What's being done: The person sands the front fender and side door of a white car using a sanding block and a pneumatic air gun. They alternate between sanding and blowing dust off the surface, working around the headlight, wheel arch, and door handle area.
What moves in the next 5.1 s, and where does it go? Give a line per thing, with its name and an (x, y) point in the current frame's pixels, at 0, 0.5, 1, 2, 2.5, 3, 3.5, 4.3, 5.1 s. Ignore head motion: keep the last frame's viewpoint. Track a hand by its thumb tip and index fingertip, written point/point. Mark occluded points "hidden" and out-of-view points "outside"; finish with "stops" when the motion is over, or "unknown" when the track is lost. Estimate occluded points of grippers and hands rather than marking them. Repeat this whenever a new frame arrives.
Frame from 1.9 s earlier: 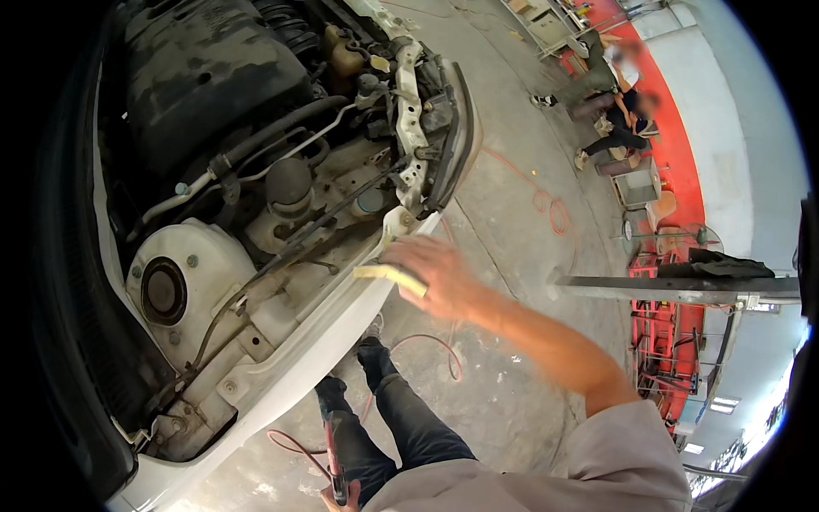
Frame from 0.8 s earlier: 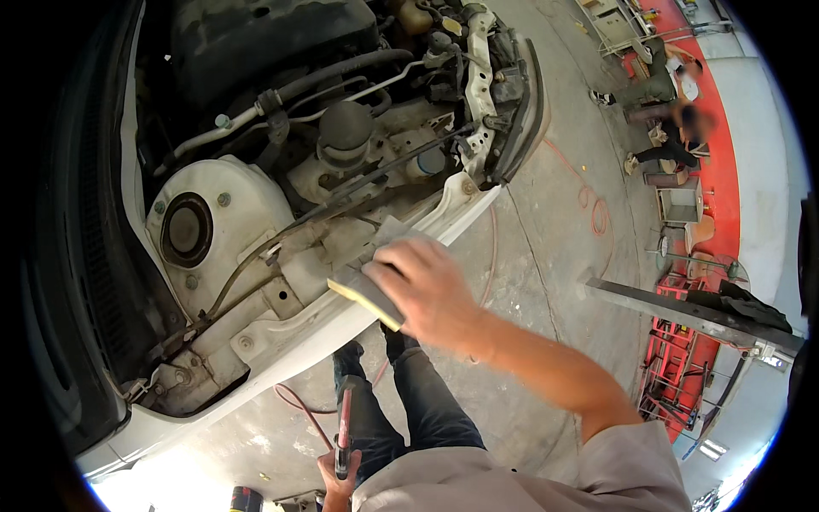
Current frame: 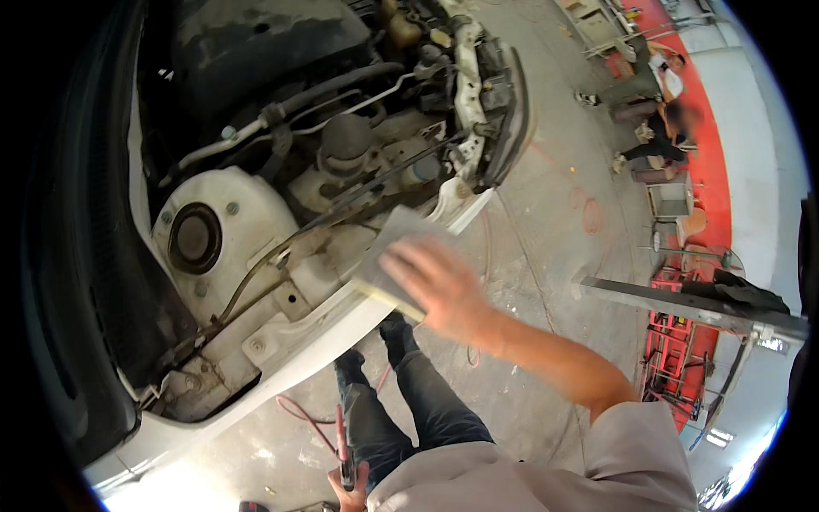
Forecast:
grey and yellow sanding sponge: (402, 262) (434, 225) (449, 198) (505, 185) (470, 186) (475, 189) (461, 175) (406, 274) (317, 349)
air blow gun with red nozzle and hose: (347, 467) (346, 464) (342, 456) (352, 457) (354, 462) (358, 462) (359, 466) (372, 460) (364, 474)
left hand: (363, 465)/(355, 475) (359, 463)/(351, 476) (357, 456)/(346, 447) (360, 453)/(355, 443) (357, 458)/(352, 444) (374, 457)/(364, 447) (371, 458)/(364, 468) (376, 457)/(367, 466) (369, 468)/(363, 477)
right hand: (414, 282)/(401, 251) (450, 236)/(444, 199) (461, 221)/(464, 188) (493, 204)/(494, 187) (465, 191)/(466, 184) (469, 191)/(467, 181) (468, 178)/(462, 175) (389, 306)/(383, 284) (325, 354)/(290, 336)

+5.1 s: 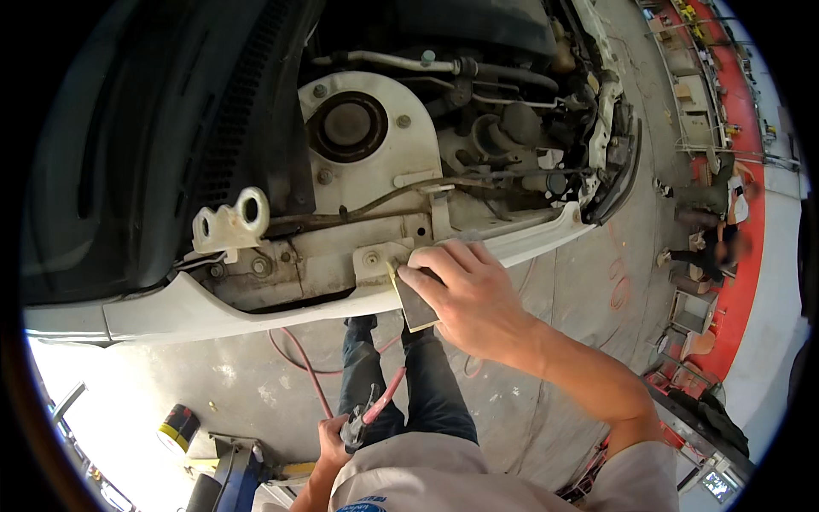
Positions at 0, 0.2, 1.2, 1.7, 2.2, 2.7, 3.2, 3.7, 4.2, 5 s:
grey and yellow sanding sponge: (430, 284) (427, 274) (424, 254) (391, 286) (383, 272) (429, 277) (450, 296) (311, 336) (261, 328) (370, 315)
air blow gun with red nozzle and hose: (354, 429) (354, 425) (350, 424) (352, 425) (354, 430) (349, 429) (362, 430) (278, 454) (270, 458) (285, 447)
left hand: (363, 425)/(351, 432) (363, 422)/(349, 430) (356, 423)/(345, 427) (356, 423)/(347, 427) (358, 428)/(345, 433) (357, 426)/(343, 433) (363, 433)/(350, 430) (309, 455)/(307, 464) (302, 459)/(300, 468) (311, 451)/(309, 460)
right hand: (432, 292)/(410, 260) (444, 291)/(411, 255) (417, 268)/(413, 246) (403, 288)/(389, 265) (399, 276)/(381, 259) (420, 267)/(412, 265) (437, 316)/(419, 289) (307, 364)/(277, 326) (248, 351)/(220, 306) (357, 348)/(332, 323)

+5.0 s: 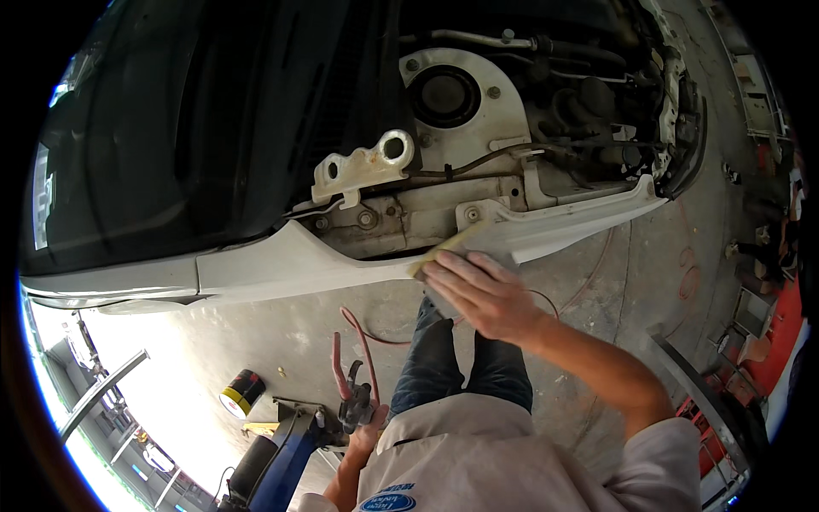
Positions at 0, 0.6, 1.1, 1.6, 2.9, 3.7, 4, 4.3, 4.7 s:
grey and yellow sanding sponge: (466, 269) (552, 244) (554, 245) (525, 250) (633, 212) (635, 210) (643, 205) (632, 214) (621, 233)
air blow gun with red nozzle and hose: (357, 404) (352, 400) (349, 394) (342, 366) hidden hidden hidden (432, 371) (429, 349)
left hand: (383, 410)/(378, 418) (382, 404)/(376, 413) (381, 400)/(373, 409) (381, 381)/(369, 389) unknown
right hand: (451, 300)/(430, 274) (533, 269)/(528, 240) (555, 264)/(552, 236) (511, 260)/(522, 230) (648, 196)/(638, 203) (645, 197)/(630, 203) (652, 194)/(640, 202) (645, 201)/(631, 199) (638, 212)/(616, 209)

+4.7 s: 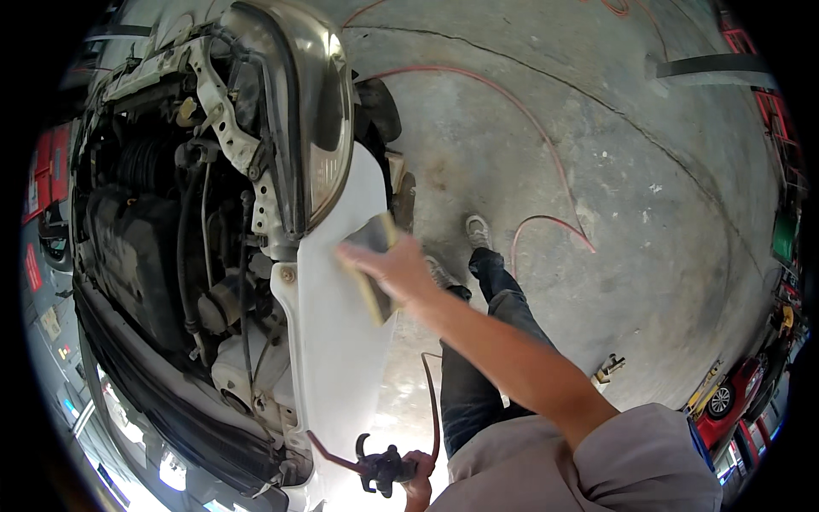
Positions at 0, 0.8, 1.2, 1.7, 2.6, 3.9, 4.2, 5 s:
grey and yellow sanding sponge: (375, 266) (392, 219) (382, 183) (376, 175) (334, 263) (342, 265) (356, 254) (365, 203)
air blow gun with red nozzle and hose: (385, 468) (359, 466) (358, 467) (362, 467) (359, 467) (345, 470) (338, 470) (332, 466)
left hand: (431, 457)/(422, 466) (408, 458)/(398, 468) (403, 459)/(399, 468) (407, 458)/(398, 469) (403, 457)/(394, 467) (389, 462)/(381, 472) stops
right hand: (338, 256)/(352, 248) (383, 220)/(392, 200) (372, 149)/(374, 162) (361, 144)/(371, 154) (325, 225)/(330, 229) (334, 276)/(315, 246) (341, 275)/(322, 239) (339, 229)/(358, 187)

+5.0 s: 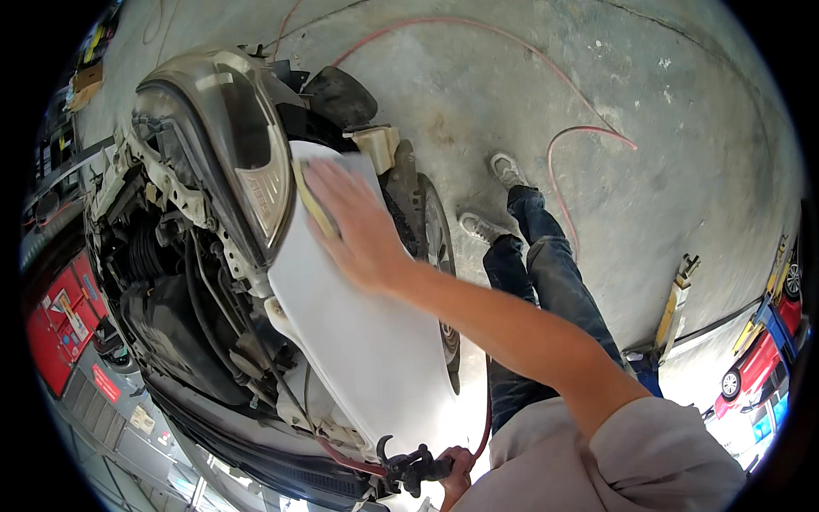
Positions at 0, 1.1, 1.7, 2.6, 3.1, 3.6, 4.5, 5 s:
grey and yellow sanding sponge: (335, 195) (381, 162) (338, 167) (325, 156) (326, 153) (398, 170) (387, 203) (425, 319)
air blow gun with red nozzle and hose: (415, 468) (420, 468) (439, 470) (445, 472) (445, 473) (455, 465) (412, 471) (417, 477)
left hand: (468, 453)/(460, 465) (477, 445)/(470, 459) (498, 444)/(491, 458) (497, 444)/(490, 459) (502, 443)/(496, 456) (513, 439)/(508, 451) (475, 449)/(468, 462) (471, 456)/(465, 469)
right hand: (320, 234)/(319, 182) (373, 139)/(383, 145) (319, 151)/(332, 156) (311, 150)/(324, 150) (314, 150)/(325, 151) (375, 168)/(384, 161) (410, 238)/(386, 194) (419, 323)/(427, 288)

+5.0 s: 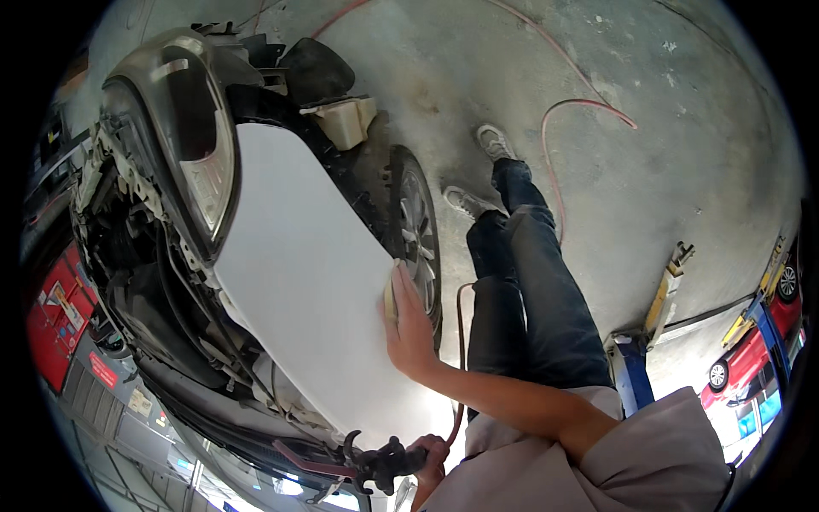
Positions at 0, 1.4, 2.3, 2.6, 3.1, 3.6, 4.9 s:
grey and yellow sanding sponge: (394, 302) (357, 352) (356, 364) (329, 362) (375, 421) (375, 420) (380, 463)
air blow gun with red nozzle and hose: (386, 462) (435, 454) (537, 440) (553, 435) (530, 441) (558, 428) (594, 396)
left hand: (442, 443)/(435, 456) (469, 441)/(465, 451) (559, 426)/(555, 432) (566, 423)/(563, 428) (562, 404)/(560, 409) (570, 401)/(568, 405) (602, 391)/(602, 396)
right hand: (388, 306)/(396, 269) (337, 370)/(314, 352) (372, 377)/(346, 388) (333, 370)/(304, 358) (374, 419)/(352, 429) (377, 416)/(357, 424) (398, 451)/(390, 460)

